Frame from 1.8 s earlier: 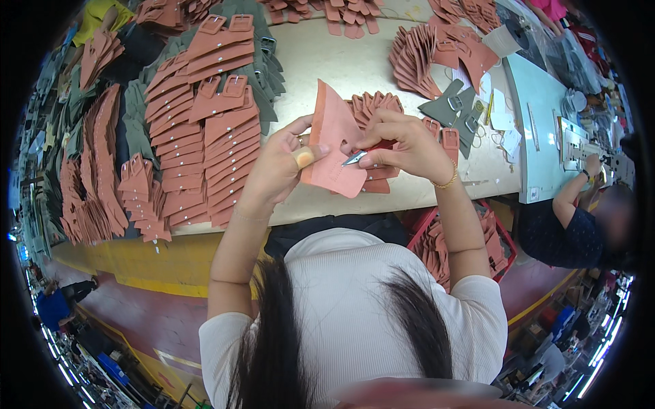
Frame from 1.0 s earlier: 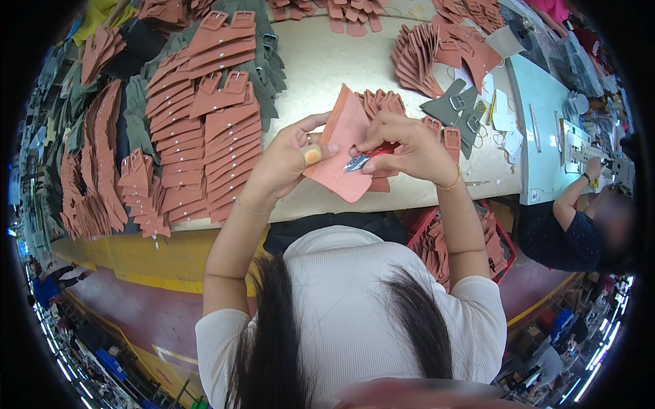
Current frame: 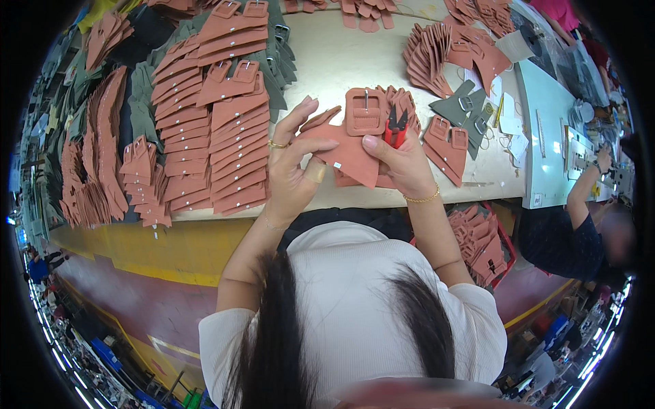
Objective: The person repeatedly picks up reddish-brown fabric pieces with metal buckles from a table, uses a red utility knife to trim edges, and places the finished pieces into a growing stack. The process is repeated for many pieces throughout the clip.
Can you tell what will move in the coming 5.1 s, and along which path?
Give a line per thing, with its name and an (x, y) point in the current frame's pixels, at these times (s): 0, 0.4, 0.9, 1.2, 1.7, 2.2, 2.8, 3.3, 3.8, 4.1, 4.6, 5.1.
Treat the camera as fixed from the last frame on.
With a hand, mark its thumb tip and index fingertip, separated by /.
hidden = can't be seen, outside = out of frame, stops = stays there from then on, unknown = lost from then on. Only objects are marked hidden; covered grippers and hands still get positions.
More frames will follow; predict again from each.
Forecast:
red-handled thread snips: (395, 127) (397, 129) (360, 145) (365, 150) (364, 150) (362, 152) (338, 143) (287, 170) (306, 152) (326, 152) (372, 130) (432, 135)
reddish-brown double-buckle piece: (350, 141) (332, 148) (318, 170) (325, 170) (323, 170) (321, 170) (297, 175) (215, 197) (139, 164) (136, 154) (139, 155) (141, 149)
reddish-brown double-buckle piece: hidden hidden hidden hidden (252, 200) (245, 202) (223, 198) (234, 189) (146, 161) (141, 153) (141, 156) hidden
left hand: (323, 152)/(333, 146) (318, 155)/(327, 142) (261, 185)/(263, 168) (256, 181)/(256, 168) (222, 185)/(225, 172) (238, 197)/(250, 201) (219, 201)/(226, 189) (216, 210)/(225, 185) (144, 161)/(140, 169) (126, 152)/(126, 155) (125, 163)/(132, 173) (307, 141)/(309, 148)
right hand: (366, 136)/(356, 120) (369, 135)/(367, 116) (346, 155)/(345, 149) (354, 160)/(355, 153) (352, 160)/(354, 152) (350, 161)/(351, 153) (319, 157)/(329, 157) (269, 187)/(277, 179) (289, 165)/(288, 159) (309, 163)/(309, 162) (355, 133)/(351, 131) (415, 130)/(421, 131)

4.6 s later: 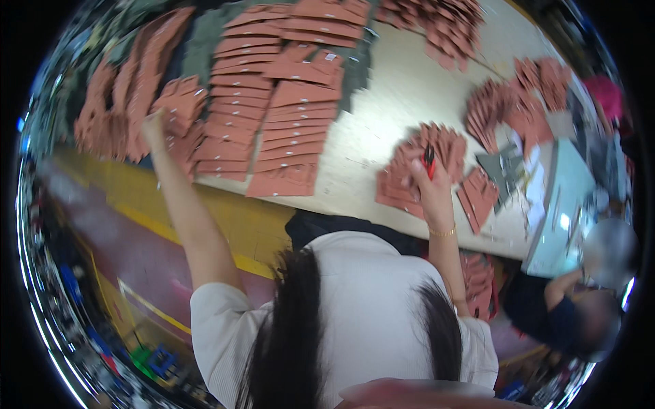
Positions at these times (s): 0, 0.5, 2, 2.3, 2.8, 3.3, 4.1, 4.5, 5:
red-handled thread snips: (429, 164) (471, 183) (440, 194) (423, 195) (414, 173) (414, 172) (420, 175) (418, 174) (407, 197)
reddish-brown double-buckle piece: hidden hidden (446, 171) (399, 178) (399, 177) (402, 179) (408, 182) (407, 178) (407, 169)
left hand: (161, 105)/(164, 118) (363, 151)/(361, 157) (409, 171)/(413, 169) (390, 159)/(397, 143) (385, 164)/(400, 159) (394, 167)/(404, 158) (401, 169)/(411, 163) (401, 171)/(406, 157) (380, 150)/(415, 165)
right hand: (415, 161)/(409, 157) (459, 174)/(462, 176) (434, 189)/(442, 181) (405, 202)/(421, 184) (409, 179)/(425, 166) (411, 180)/(426, 165) (414, 182)/(430, 167) (414, 179)/(428, 169) (397, 189)/(405, 165)

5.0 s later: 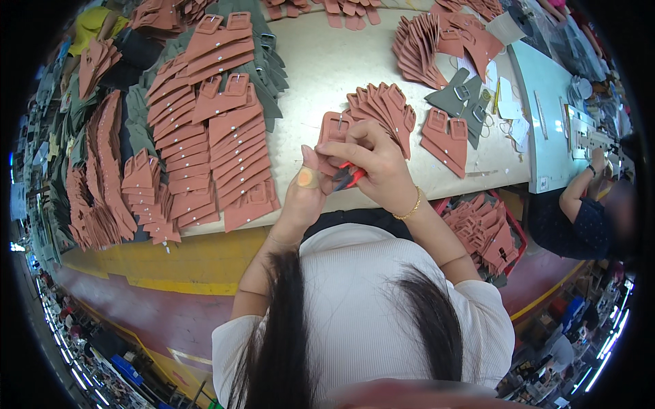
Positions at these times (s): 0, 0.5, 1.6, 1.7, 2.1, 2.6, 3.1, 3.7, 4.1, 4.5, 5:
red-handled thread snips: (349, 176) (397, 145) (363, 145) (363, 145) (362, 144) (358, 144) (348, 169) (349, 179) (392, 158) (378, 141) (371, 150)
reddish-brown double-buckle piece: (337, 148) (346, 164) (316, 158) (315, 157) (313, 156) (314, 155) (313, 152) (318, 153) (328, 163) (324, 153) (320, 164)
left hand: (297, 144)/(350, 140) (331, 158)/(339, 138) (332, 159)/(315, 132) (331, 159)/(312, 129) (329, 158)/(311, 126) (330, 157)/(311, 127) (307, 146)/(311, 125) (313, 147)/(320, 129) (310, 145)/(314, 127) (319, 155)/(324, 136) (315, 147)/(323, 149)
right hand: (338, 172)/(329, 147) (359, 140)/(360, 137) (358, 155)/(364, 135) (358, 155)/(363, 133) (358, 154)/(360, 129) (353, 152)/(359, 134) (358, 161)/(346, 156) (354, 165)/(337, 158) (385, 152)/(359, 126) (352, 152)/(353, 133) (370, 165)/(370, 141)

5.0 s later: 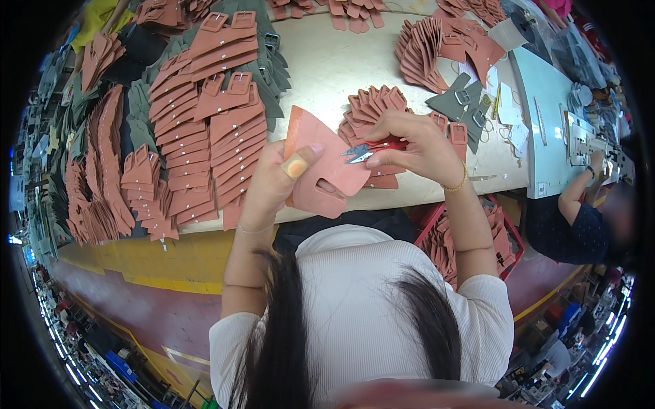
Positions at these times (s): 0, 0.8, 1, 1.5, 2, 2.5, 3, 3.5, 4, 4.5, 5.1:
red-handled thread snips: (372, 151) (375, 153) (385, 137) (362, 165) (364, 163) (364, 148) (364, 135) (364, 132) (380, 130) (384, 136) (370, 151)
reddish-brown double-buckle piece: (321, 164) (327, 166) (320, 151) (330, 149) (331, 148) (359, 157) (360, 154) (328, 150) (343, 136) (353, 145) (342, 164)
left hand: (317, 147)/(325, 150) (325, 145)/(331, 152) (310, 124)/(323, 129) (314, 118)/(327, 130) (318, 116)/(329, 130) (357, 176)/(380, 166) (361, 189)/(376, 174) (332, 170)/(341, 148) (286, 157)/(280, 132) (211, 165)/(197, 147) (220, 171)/(216, 150)
right hand: (370, 166)/(372, 143) (375, 165)/(377, 144) (377, 156)/(381, 132) (362, 182)/(359, 157) (364, 176)/(364, 155) (376, 128)/(343, 130) (385, 127)/(354, 126) (356, 141)/(347, 149) (362, 135)/(363, 139) (366, 142)/(371, 147) (353, 156)/(358, 149)

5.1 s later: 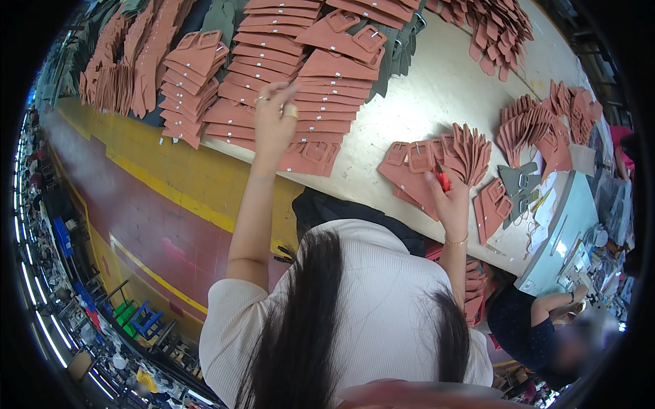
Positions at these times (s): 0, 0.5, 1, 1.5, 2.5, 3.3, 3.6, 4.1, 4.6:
red-handled thread snips: (442, 180) (440, 182) (438, 180) (444, 179) (414, 138) (423, 155) (458, 167) (480, 193) (466, 193)
reddish-brown double-buckle piece: (411, 174) (416, 177) (419, 175) (426, 175) (327, 112) (203, 40) (201, 40) (211, 36) (211, 36)
reddish-brown double-buckle piece: (338, 66) (333, 61) (326, 60) (332, 68) (325, 107) (204, 42) (200, 42) hidden hidden
left hand: (289, 106)/(299, 83) (328, 90)/(322, 68) (319, 78)/(303, 70) (305, 58)/(315, 52) (313, 107)/(317, 83) (189, 38)/(188, 41) (184, 44)/(175, 52) (330, 62)/(329, 48) (416, 172)/(416, 162)
right hand: (427, 175)/(431, 170) (426, 177)/(431, 170) (426, 176)/(431, 169) (433, 174)/(436, 170) (403, 142)/(401, 133) (415, 156)/(412, 151) (468, 161)/(454, 154) (473, 186)/(475, 195) (459, 192)/(465, 195)

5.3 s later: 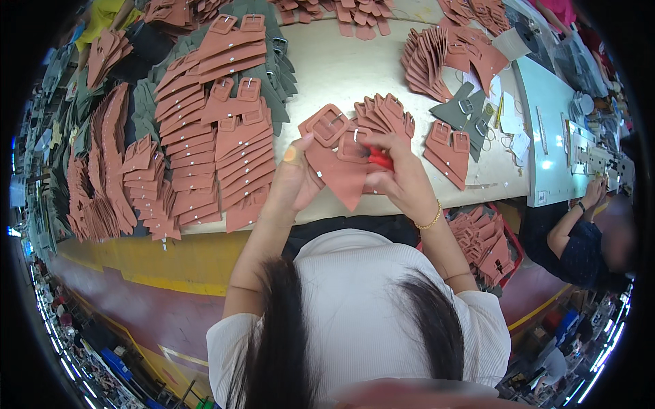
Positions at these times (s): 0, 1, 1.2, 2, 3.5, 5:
red-handled thread snips: (380, 157) (358, 146) (359, 147) (380, 143) (375, 159) (389, 158)
left hand: (311, 134)/(333, 121) (322, 142)/(343, 136) (324, 142)/(344, 135) (290, 137)/(344, 123) (338, 164)/(327, 133) (323, 149)/(331, 132)
right hand: (360, 174)/(365, 146) (350, 153)/(362, 132) (353, 154)/(364, 134) (358, 153)/(367, 128) (366, 171)/(379, 153) (390, 150)/(384, 128)

